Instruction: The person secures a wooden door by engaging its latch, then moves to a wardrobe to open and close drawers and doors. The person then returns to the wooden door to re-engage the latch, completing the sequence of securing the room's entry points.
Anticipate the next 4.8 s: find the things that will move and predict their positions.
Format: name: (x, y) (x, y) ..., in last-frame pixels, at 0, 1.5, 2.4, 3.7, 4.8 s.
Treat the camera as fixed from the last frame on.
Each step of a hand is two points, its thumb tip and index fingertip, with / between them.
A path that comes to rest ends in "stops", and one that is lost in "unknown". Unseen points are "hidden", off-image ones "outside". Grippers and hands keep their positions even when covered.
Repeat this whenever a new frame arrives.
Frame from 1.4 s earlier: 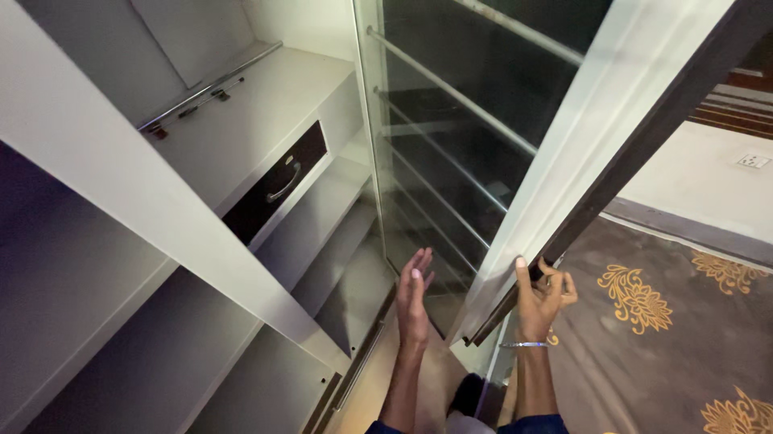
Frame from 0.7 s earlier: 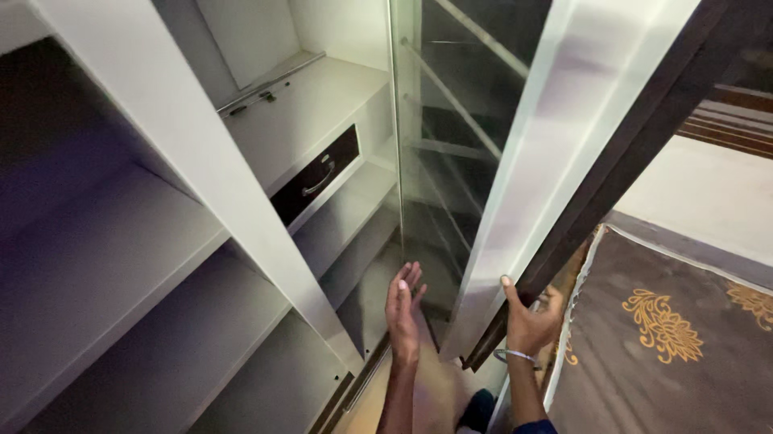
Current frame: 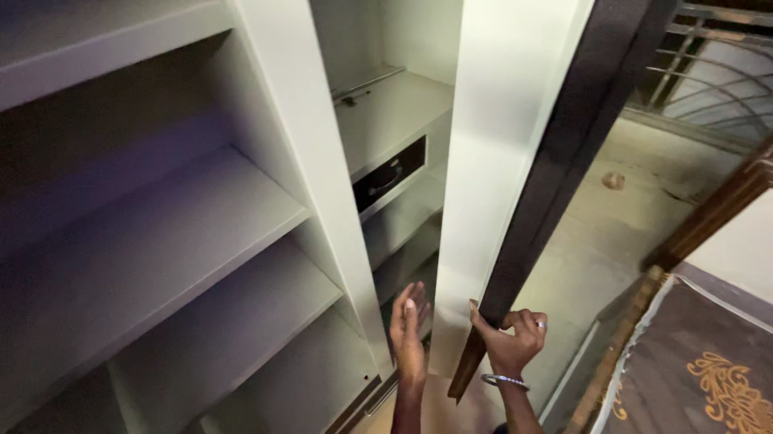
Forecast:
dark wardrobe door with inner glass rack: (531, 169) (466, 144) (449, 176) (536, 208) (507, 215)
left hand: (407, 301)/(412, 284) (376, 274)/(376, 264) (406, 260)/(402, 243) (457, 307)/(421, 274) (454, 305)/(411, 278)
right hand: (478, 306)/(502, 326) (430, 260)/(445, 248) (446, 269)/(454, 244) (522, 307)/(512, 289) (501, 308)/(500, 283)

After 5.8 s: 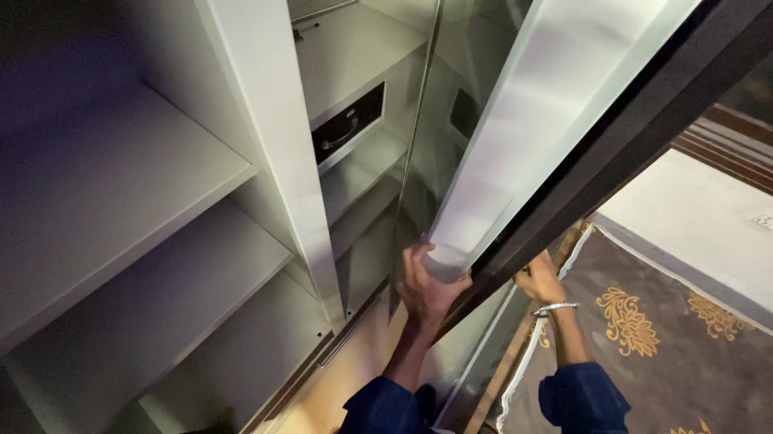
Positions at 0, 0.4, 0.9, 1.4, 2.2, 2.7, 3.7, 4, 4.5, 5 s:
dark wardrobe door with inner glass rack: (550, 163) (551, 155) (552, 175) (576, 193) (580, 178) (547, 146) (570, 90) (568, 87) (567, 91) (562, 92)
left hand: (465, 272)/(430, 246) (464, 276)/(427, 247) (462, 284)/(422, 257) (473, 292)/(433, 268) (472, 278)/(433, 249) (436, 259)/(428, 258) (434, 251)/(426, 250) (431, 252)/(423, 250) (423, 250)/(418, 249) (423, 247)/(417, 245)
right hand: (517, 268)/(513, 254) (515, 273)/(513, 262) (504, 271)/(509, 246) (508, 268)/(509, 248) (501, 273)/(494, 251) (481, 258)/(485, 231) (436, 217)/(453, 199) (431, 215)/(445, 199) stops

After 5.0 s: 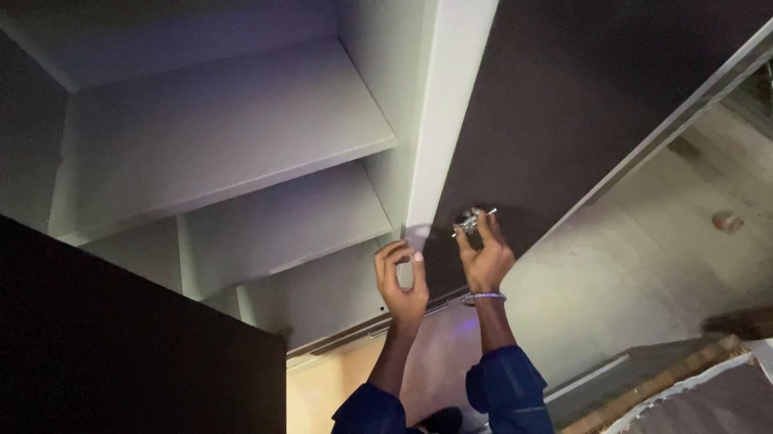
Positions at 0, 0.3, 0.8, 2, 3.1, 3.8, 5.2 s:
dark wardrobe door with inner glass rack: (562, 133) (560, 132) (550, 128) (320, 364) stops
left hand: (417, 255)/(411, 250) (420, 249)/(414, 247) (409, 249)/(405, 247) (360, 231)/(348, 227) (186, 424)/(169, 416) outside outside
right hand: (458, 228)/(481, 211) (455, 229)/(477, 211) (447, 220)/(469, 203) (380, 229)/(390, 205) (190, 400)/(187, 382) (223, 382)/(220, 370) outside

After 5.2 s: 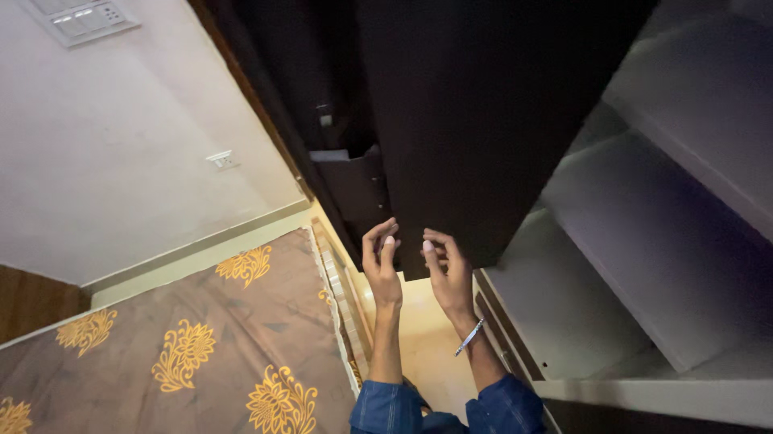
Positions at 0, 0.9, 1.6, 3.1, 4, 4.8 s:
dark wardrobe door with mirror: (423, 127) (423, 127) (444, 104) (442, 117) (413, 125) (414, 149)
left hand: (388, 239)/(388, 223) (360, 206)/(335, 191) (367, 208)/(335, 193) (390, 251)/(356, 240) (419, 258)/(361, 256) (453, 266)/(407, 263)
right hand: (427, 244)/(426, 234) (421, 239)/(421, 231) (436, 230)/(436, 225) (475, 275)/(473, 268) (489, 305)/(486, 288) (490, 304)/(489, 288)

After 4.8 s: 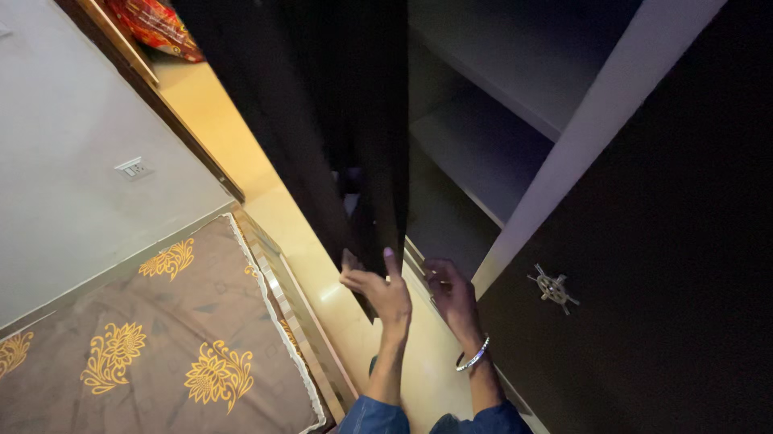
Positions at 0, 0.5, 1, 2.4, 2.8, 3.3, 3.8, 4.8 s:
dark wardrobe door with mirror: (326, 139) (343, 134) (345, 131) (422, 122) (428, 121) (432, 118) (439, 117) (441, 123)
left hand: (388, 248)/(346, 253) (347, 255)/(343, 260) (329, 234)/(346, 231) (424, 208)/(423, 205) (435, 199)/(432, 197) (441, 190)/(437, 192) (452, 188)/(446, 186) (462, 191)/(449, 175)
right hand: (430, 279)/(428, 264) (421, 281)/(421, 266) (415, 282)/(414, 268) (445, 265)/(445, 261) (453, 264)/(454, 259) (462, 264)/(463, 258) (462, 264)/(462, 260) (470, 274)/(471, 271)

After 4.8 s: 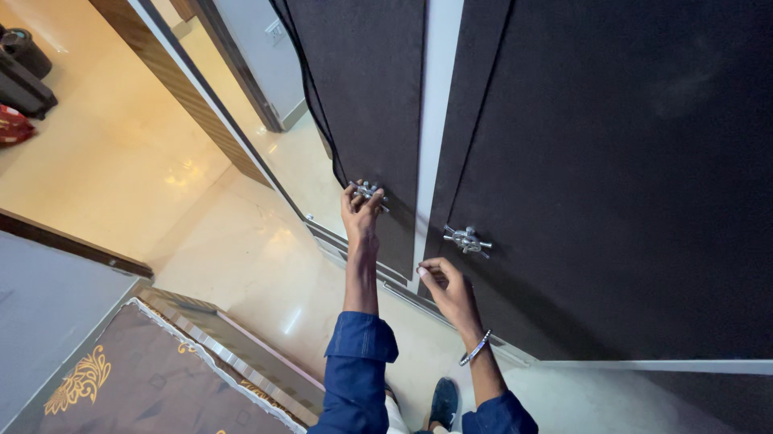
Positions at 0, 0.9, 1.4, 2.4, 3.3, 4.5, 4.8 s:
dark wardrobe door with mirror: (332, 133) (334, 116) (310, 114) (310, 114) (310, 114) hidden hidden
left hand: (380, 192)/(360, 181) (382, 190)/(367, 183) (369, 205)/(348, 198) (535, 311)/(537, 286) outside outside outside
right hand: (420, 270)/(420, 267) (434, 263)/(434, 259) (442, 267)/(437, 263) (588, 322)/(567, 314) outside outside outside

